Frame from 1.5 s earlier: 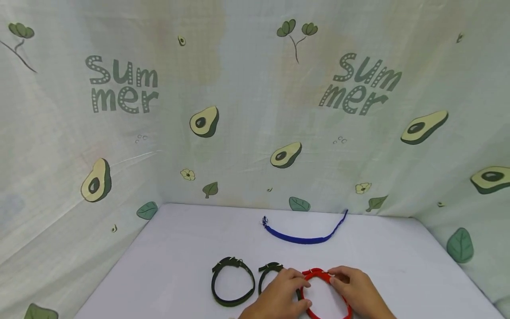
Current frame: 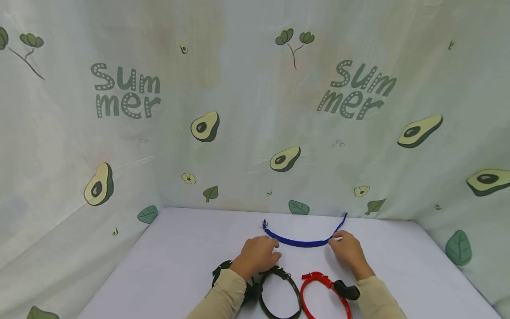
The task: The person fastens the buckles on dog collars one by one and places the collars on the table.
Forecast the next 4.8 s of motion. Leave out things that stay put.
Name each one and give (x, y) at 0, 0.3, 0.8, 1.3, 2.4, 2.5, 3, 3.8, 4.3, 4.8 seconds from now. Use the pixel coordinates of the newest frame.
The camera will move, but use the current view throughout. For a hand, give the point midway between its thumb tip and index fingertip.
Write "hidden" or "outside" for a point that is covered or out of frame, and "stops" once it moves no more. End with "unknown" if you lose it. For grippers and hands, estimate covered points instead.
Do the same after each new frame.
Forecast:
blue dog collar: (306, 244) (306, 244) (307, 244) (309, 244) (308, 256) (307, 259) (305, 272) (307, 285) (309, 289) (308, 293)
left hand: (280, 255) (283, 250) (286, 244) (282, 243) (279, 246) (279, 246) (280, 244) (273, 241) stops

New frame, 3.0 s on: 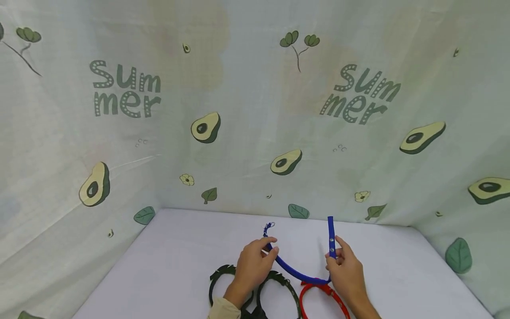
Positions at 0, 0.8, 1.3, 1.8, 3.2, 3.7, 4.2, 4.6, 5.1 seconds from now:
blue dog collar: (305, 278) (307, 291) (310, 296) (308, 300) (304, 306) (307, 309) (308, 313) (308, 310) (305, 306)
left hand: (280, 249) (273, 245) (274, 245) (271, 243) (273, 240) (277, 239) (281, 243) (285, 244) (291, 247)
right hand: (337, 249) (334, 255) (335, 253) (334, 252) (325, 252) (325, 253) (322, 252) (321, 254) (311, 261)

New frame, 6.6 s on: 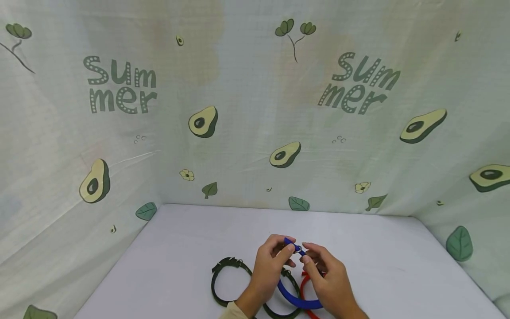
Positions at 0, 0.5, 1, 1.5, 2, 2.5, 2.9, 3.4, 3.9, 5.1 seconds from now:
left hand: (298, 246) (304, 252) (303, 249) (299, 244) (299, 242) (297, 241) (295, 239) (300, 246) (310, 257) (307, 253)
right hand: (305, 255) (302, 259) (303, 259) (306, 258) (305, 258) (305, 260) (305, 260) (307, 261) (311, 257) (322, 243)

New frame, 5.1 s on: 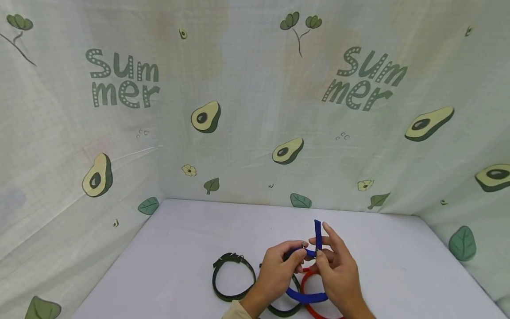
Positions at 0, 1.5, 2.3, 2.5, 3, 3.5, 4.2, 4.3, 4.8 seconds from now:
left hand: (309, 250) (309, 249) (308, 249) (306, 247) (306, 247) (305, 247) (296, 239) (295, 238) (290, 235)
right hand: (324, 241) (320, 250) (317, 251) (317, 250) (312, 248) (310, 252) stops

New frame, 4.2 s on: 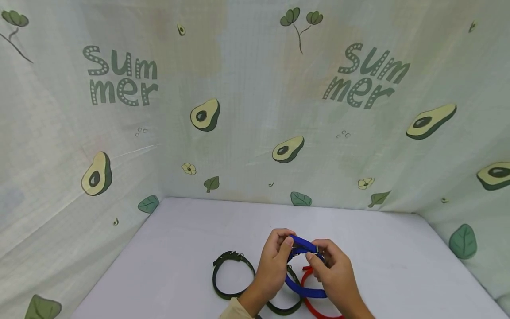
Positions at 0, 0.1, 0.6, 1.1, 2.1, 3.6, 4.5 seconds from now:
left hand: (296, 238) (295, 237) (290, 234) (290, 233) (314, 253) (309, 248) (309, 250)
right hand: (310, 253) (311, 252) (312, 253) (314, 253) (313, 248) (309, 245) (318, 243)

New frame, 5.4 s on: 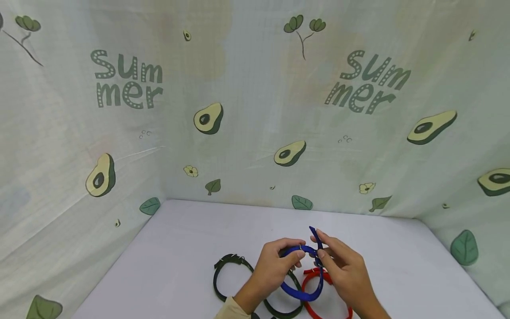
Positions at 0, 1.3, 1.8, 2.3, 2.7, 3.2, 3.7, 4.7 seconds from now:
left hand: (309, 251) (310, 251) (311, 251) (310, 251) (303, 247) (303, 248) (294, 243) unknown
right hand: (320, 244) (323, 251) (323, 253) (319, 254) (314, 255) stops

